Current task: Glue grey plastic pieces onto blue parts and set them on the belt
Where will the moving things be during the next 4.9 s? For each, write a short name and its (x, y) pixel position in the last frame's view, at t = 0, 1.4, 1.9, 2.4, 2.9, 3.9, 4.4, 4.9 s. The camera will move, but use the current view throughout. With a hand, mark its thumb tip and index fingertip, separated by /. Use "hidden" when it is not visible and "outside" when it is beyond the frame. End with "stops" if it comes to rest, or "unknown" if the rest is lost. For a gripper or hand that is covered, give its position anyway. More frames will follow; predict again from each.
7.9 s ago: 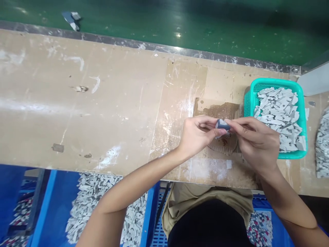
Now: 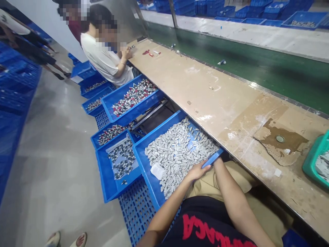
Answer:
blue crate of grey pieces: (176, 156) (179, 153) (210, 137) stops
green basket of grey pieces: (320, 161) (320, 161) (320, 161) (320, 161) (327, 168) outside outside outside
left hand: (211, 166)/(209, 159) (196, 182)/(199, 173) unknown

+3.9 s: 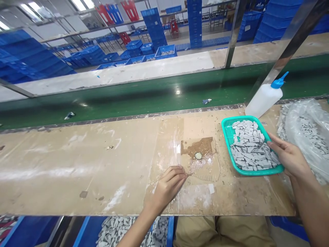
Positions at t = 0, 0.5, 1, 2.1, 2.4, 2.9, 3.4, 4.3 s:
blue plastic part: (207, 102) (207, 102) (207, 102) (187, 124) (177, 144) (176, 143) (183, 144) (182, 146)
grey plastic piece: hidden hidden hidden hidden (216, 140) (197, 152) (195, 154) (194, 153)
left hand: (185, 177)/(187, 178) (186, 177)/(188, 178) (187, 178)/(188, 176) (191, 126)/(189, 119) (180, 145)/(181, 133) (176, 146)/(177, 136) (181, 149)/(182, 143) (183, 150)/(182, 147)
right hand: (265, 141)/(261, 134) (264, 142)/(264, 133) (264, 142)/(264, 133) (236, 132)/(237, 133) (218, 142)/(219, 138) (199, 155)/(199, 151) (198, 158)/(198, 156) (201, 155)/(194, 153)

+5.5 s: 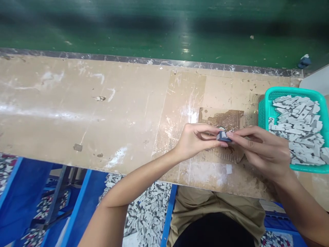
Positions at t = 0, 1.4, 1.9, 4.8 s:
blue plastic part: (224, 137) (193, 107) hidden hidden
left hand: (227, 147)/(226, 135) (210, 107)/(196, 94) (212, 53)/(203, 34) unknown
right hand: (243, 140)/(227, 136) (260, 127)/(256, 117) (267, 122)/(259, 116) (280, 113)/(272, 98)

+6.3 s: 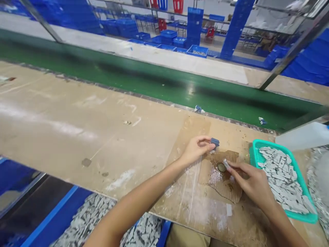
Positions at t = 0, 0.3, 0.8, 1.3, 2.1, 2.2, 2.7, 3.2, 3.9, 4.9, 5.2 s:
blue plastic part: (198, 109) (198, 109) (198, 109) (193, 104) (178, 90) stops
blue plastic part: (214, 143) (218, 142) (217, 143) (213, 147) (206, 154) (212, 162) (220, 174) (219, 173) (207, 167) (170, 91) (170, 91)
grey plastic piece: (226, 164) (221, 165) (221, 163) (226, 161) (232, 159) (234, 160) (230, 165) (229, 165) (230, 163) hidden hidden
blue plastic part: (262, 121) (262, 121) (262, 121) (262, 121) (262, 121) (262, 121) (262, 121) (262, 121) (262, 121) (262, 121) (217, 103)
right hand: (229, 167)/(225, 163) (227, 170)/(222, 167) (228, 169)/(222, 166) (234, 167)/(226, 162) (238, 166)/(232, 159) (241, 166)/(236, 158) (240, 172)/(235, 164) (240, 170)/(230, 164) (237, 168)/(231, 156) (258, 168)/(252, 164) (262, 164)/(258, 165)

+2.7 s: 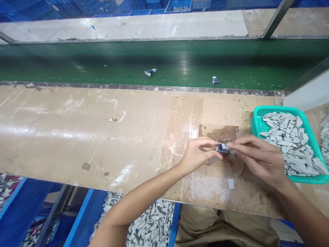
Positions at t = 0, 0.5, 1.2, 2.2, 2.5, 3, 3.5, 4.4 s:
blue plastic part: (223, 149) (222, 149) (210, 145) (153, 71) stops
blue plastic part: (215, 80) (215, 80) (215, 80) (215, 80) (207, 67) (249, 123) (206, 130) (205, 125)
grey plastic piece: hidden hidden hidden hidden hidden (289, 136) (229, 148) (218, 145)
left hand: (225, 158)/(221, 148) (227, 157)/(224, 146) (223, 149)/(218, 134) (171, 74)/(160, 72) (177, 82)/(176, 79) (218, 123)/(213, 115) (211, 134)/(209, 129) (209, 123)/(209, 123)
right hand: (237, 150)/(229, 145) (238, 148)/(223, 145) (234, 147)/(225, 135) (262, 138)/(255, 136) (266, 135)/(261, 136) (295, 135)/(273, 129) (231, 146)/(225, 144) (225, 150)/(220, 148)

